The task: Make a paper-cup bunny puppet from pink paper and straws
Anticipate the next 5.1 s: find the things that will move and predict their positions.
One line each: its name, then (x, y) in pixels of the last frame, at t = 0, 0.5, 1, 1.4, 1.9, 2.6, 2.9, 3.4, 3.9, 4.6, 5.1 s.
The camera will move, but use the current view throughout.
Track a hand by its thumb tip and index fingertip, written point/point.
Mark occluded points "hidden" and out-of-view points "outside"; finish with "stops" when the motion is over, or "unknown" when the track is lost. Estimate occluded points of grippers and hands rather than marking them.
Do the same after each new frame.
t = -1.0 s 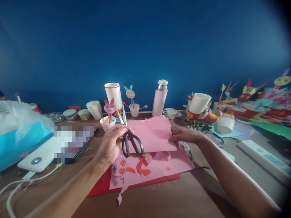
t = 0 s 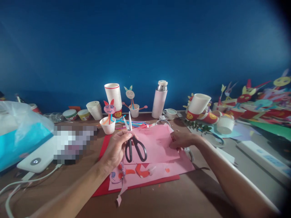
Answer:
black-handled scissors: (132, 142) (134, 143) (134, 144) (135, 145) (136, 146) (136, 147) (136, 148) (139, 148) (137, 159) stops
cut pink paper sheet: (154, 144) (152, 144) (152, 142) (151, 145) (150, 150) (151, 151) (150, 153) stops
left hand: (132, 134)/(133, 136) (134, 135)/(135, 137) (135, 138)/(135, 139) (135, 138)/(135, 140) (136, 139)/(136, 141) (137, 141)/(137, 142) (137, 141)/(137, 143) (139, 143)/(138, 146) (135, 149)/(133, 153) (137, 146)/(140, 150) (135, 146)/(137, 148)
right hand: (174, 147)/(178, 150) (163, 147)/(160, 142) (153, 169)/(147, 163) (156, 136)/(156, 133) (153, 141)/(152, 138) (155, 140)/(152, 136) (156, 137)/(155, 134) (175, 126)/(177, 129) (181, 119)/(177, 120) (173, 128)/(174, 130) (172, 131)/(174, 133)

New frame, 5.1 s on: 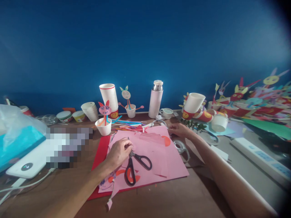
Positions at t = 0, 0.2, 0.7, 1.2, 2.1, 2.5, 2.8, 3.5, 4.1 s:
white glue stick: hidden (169, 124) (174, 117) (135, 140) stops
left hand: (131, 146)/(134, 149) (131, 144)/(132, 147) (134, 142)/(135, 146) (136, 143)/(137, 144) (133, 139)/(135, 139) stops
right hand: (168, 130)/(170, 133) (168, 131)/(171, 133) (175, 121)/(179, 126) (139, 148)/(138, 149) (139, 146)/(138, 155) (142, 141)/(137, 156) (138, 147)/(140, 150) (141, 145)/(139, 151) (140, 145)/(139, 153)

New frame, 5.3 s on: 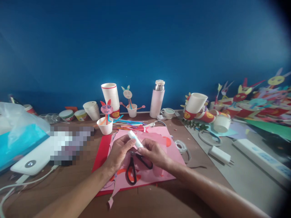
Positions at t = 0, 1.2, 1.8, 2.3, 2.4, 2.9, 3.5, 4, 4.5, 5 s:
white glue stick: (135, 140) (135, 142) (131, 138) (132, 142) (133, 142) (132, 143) (132, 140) (138, 142) (137, 145) (137, 146)
small pink paper cutout: hidden hidden hidden hidden hidden hidden (145, 138) (144, 136) (144, 138) (139, 143)
left hand: (136, 140)/(136, 140) (136, 140)/(137, 140) (137, 141)/(136, 138) (142, 146)/(140, 147) (141, 146)/(140, 148) (141, 145)/(139, 148) (137, 142)/(138, 144) (139, 145)/(142, 148) (141, 147)/(143, 149) (141, 147)/(143, 150)
right hand: (137, 148)/(142, 150) (137, 152)/(140, 152) (146, 148)/(141, 136) (142, 150)/(142, 128) (141, 150)/(141, 128) (140, 150)/(138, 131) (144, 139)/(143, 137) (145, 138)/(143, 133) (145, 140)/(142, 136) (144, 142)/(142, 140)

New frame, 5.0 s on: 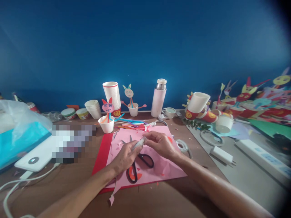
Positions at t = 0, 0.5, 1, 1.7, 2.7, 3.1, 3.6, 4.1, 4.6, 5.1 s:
white glue stick: (138, 145) (160, 121) (172, 122) hidden (171, 120) stops
small pink paper cutout: (140, 141) (136, 146) (136, 146) (136, 146) hidden hidden (129, 130) (127, 131) (128, 132) hidden
left hand: (143, 146)/(144, 149) (132, 135)/(137, 135) (126, 130)/(129, 134) (125, 131)/(128, 134) (126, 133)/(129, 136) (125, 131)/(128, 136) (125, 131)/(130, 137) (127, 132)/(128, 136) (128, 131)/(129, 137) (107, 120)/(92, 107)
right hand: (145, 141)/(143, 139) (166, 118)/(163, 113) (175, 119)/(172, 114) (165, 120)/(163, 118) (137, 148)/(139, 151) (142, 139)/(141, 144) (134, 130)/(131, 133) (132, 132)/(128, 131) (131, 134)/(131, 136) (133, 139)/(130, 140)

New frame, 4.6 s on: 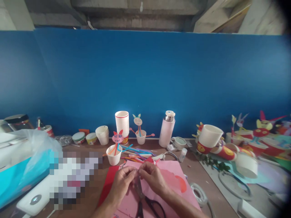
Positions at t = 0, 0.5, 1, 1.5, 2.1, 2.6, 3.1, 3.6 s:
paper-cup puppet with pink bunny face and straws: (114, 154) (114, 154) (114, 154) (127, 161) (143, 166) stops
left hand: (138, 169)/(138, 176) (117, 152)/(105, 138) (118, 154)/(108, 139) (130, 159)/(119, 143) (132, 163)/(135, 163) (134, 173)/(133, 174) (132, 175)/(134, 175) (131, 171)/(135, 170)
right hand: (140, 171)/(140, 174) (142, 177)/(139, 178) (139, 179)/(138, 181) (138, 178)/(139, 161) (141, 178)/(138, 167) (140, 182)/(138, 170) (140, 182)/(137, 172) (142, 183)/(137, 168)

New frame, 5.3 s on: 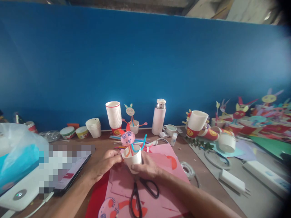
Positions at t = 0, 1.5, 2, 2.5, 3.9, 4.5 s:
paper-cup puppet with pink bunny face and straws: (132, 157) (132, 157) (136, 153) (136, 153) (133, 147) (133, 146)
left hand: (123, 159)/(125, 163) (122, 161)/(124, 160) (128, 156)/(127, 154) (126, 152)/(126, 152) (132, 161)/(134, 158) (133, 159)/(131, 154)

